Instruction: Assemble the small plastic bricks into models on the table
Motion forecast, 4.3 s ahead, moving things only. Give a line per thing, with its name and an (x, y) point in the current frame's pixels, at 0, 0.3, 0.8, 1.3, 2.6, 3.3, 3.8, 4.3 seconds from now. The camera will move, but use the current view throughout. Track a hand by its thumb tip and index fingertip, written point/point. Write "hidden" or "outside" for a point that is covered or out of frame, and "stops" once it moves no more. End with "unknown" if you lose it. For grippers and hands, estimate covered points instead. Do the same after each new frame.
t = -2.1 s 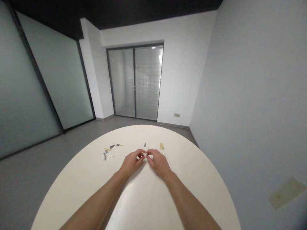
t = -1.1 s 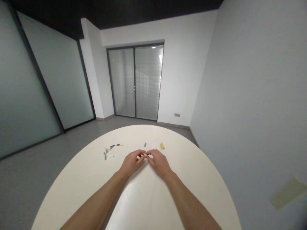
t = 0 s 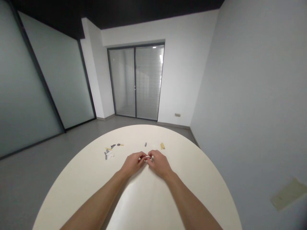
left hand: (146, 158)/(148, 159) (145, 157)/(147, 158) (145, 156)/(146, 157) (144, 156)/(146, 157) (144, 157)/(147, 154) (144, 156)/(147, 153) (143, 157)/(147, 155) (145, 158)/(146, 157)

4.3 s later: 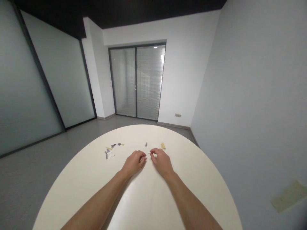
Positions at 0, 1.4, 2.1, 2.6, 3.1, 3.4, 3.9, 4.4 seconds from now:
right hand: (152, 154)/(150, 153) (152, 149)/(151, 150) (157, 143)/(155, 143) (156, 143)/(156, 144) (155, 144)/(155, 145) (155, 145)/(155, 145) (155, 145)/(155, 145) (148, 151)/(147, 150)

